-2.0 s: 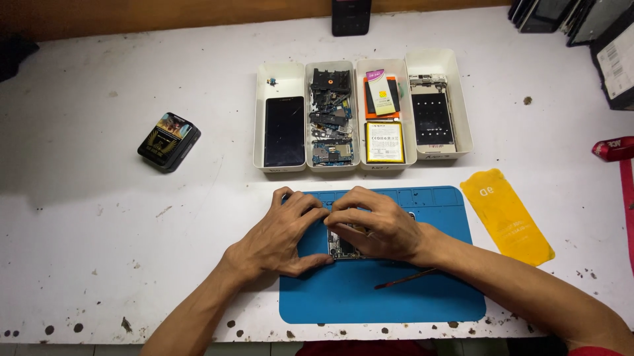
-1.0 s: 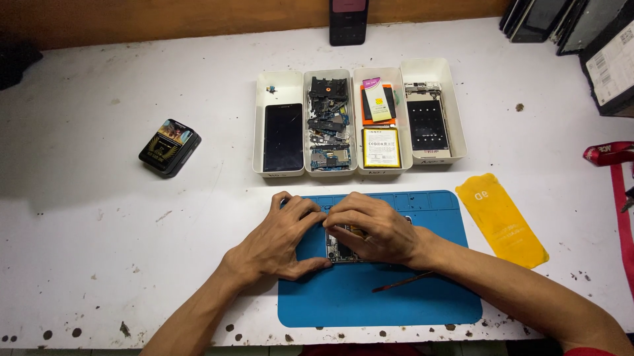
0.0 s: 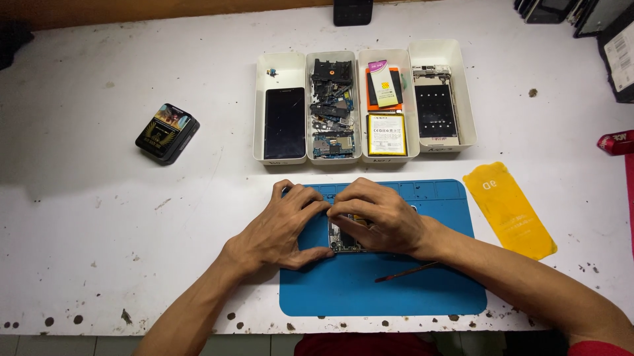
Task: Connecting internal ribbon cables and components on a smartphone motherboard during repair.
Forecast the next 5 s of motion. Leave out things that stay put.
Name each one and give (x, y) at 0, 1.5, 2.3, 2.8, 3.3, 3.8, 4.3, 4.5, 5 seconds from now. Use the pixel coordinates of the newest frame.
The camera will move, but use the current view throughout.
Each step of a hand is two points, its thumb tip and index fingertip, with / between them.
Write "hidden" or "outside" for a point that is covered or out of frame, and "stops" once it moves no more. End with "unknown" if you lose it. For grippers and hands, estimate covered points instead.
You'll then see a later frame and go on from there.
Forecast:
left hand: (335, 255)/(331, 210) (331, 248)/(327, 204) (328, 213)/(332, 189) (328, 215)/(333, 192) (330, 218)/(332, 196) stops

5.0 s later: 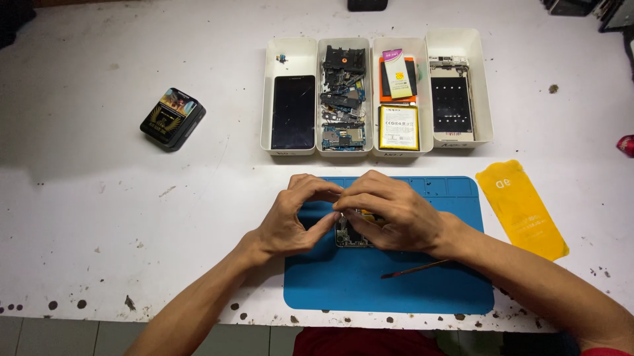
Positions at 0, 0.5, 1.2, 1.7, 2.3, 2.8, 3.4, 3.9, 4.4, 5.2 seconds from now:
small precision screwdriver: (339, 210) (339, 209) (338, 209) (338, 209) (338, 209) (337, 210) (337, 209) (338, 206) (342, 205) (345, 193)
small silver metal bracket: (343, 220) (343, 220) (343, 220) (343, 220) (343, 220) (343, 220) (342, 216) (322, 199) (303, 182) (303, 181)
left hand: (339, 215)/(344, 192) (340, 213)/(344, 191) (336, 213)/(343, 193) (337, 213)/(343, 193) (328, 202)/(338, 186) (337, 213)/(341, 190) (340, 214)/(342, 188) (319, 195)/(332, 179) (303, 182)/(320, 171) (321, 201)/(330, 195)
right hand: (345, 211)/(336, 210) (342, 210)/(334, 207) (343, 211)/(333, 208) (344, 212)/(332, 209) (343, 209)/(333, 208) (342, 214)/(330, 212) (345, 212)/(334, 209) (344, 210)/(334, 206) (349, 206)/(336, 205) (350, 193)/(346, 192)

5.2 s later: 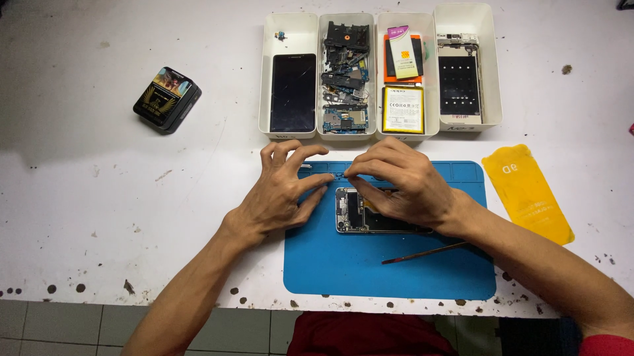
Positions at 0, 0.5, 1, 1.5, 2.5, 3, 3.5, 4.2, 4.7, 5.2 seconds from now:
small precision screwdriver: (347, 177) (347, 177) (349, 178) (357, 170) (405, 171) (393, 172) (402, 172) (394, 171) (403, 172) (406, 172)
left hand: (322, 186)/(331, 180) (330, 191)/(337, 182) (334, 193)/(338, 180) (329, 186)/(338, 176) (378, 215)/(380, 185) (379, 212)/(379, 185) (377, 209)/(380, 185) (371, 198)/(376, 189) stops
right hand: (352, 178)/(348, 176) (350, 180)/(346, 178) (352, 179)/(348, 177) (370, 164)/(370, 158) (423, 174)/(418, 171) (406, 172)/(403, 173) (423, 173)/(418, 173) (408, 170)/(404, 171) (420, 170)/(418, 170) (424, 171)/(421, 170)

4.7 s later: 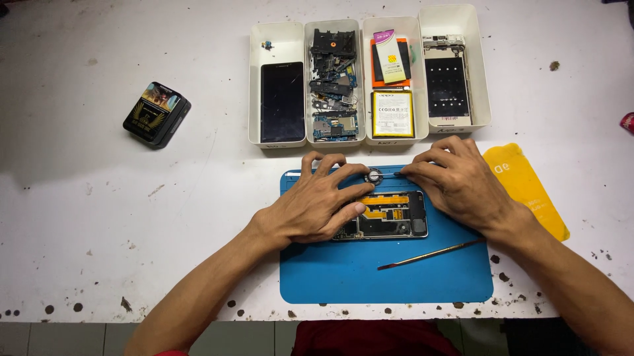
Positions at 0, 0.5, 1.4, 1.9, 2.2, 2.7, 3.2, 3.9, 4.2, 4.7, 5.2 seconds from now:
small precision screwdriver: (394, 175) (398, 175) (397, 171) (383, 175) (396, 172) (397, 171) (381, 177) (384, 176) (379, 178) (395, 175) (391, 173)
right hand: (411, 173)/(409, 173) (416, 174)/(413, 172) (413, 169)/(407, 168) (398, 174)/(392, 174) (418, 170)/(410, 168) (414, 169)/(409, 167) (394, 175)/(391, 174) (400, 176)/(394, 175) (394, 177)/(389, 176) (410, 173)/(407, 172) (405, 173)/(400, 172)

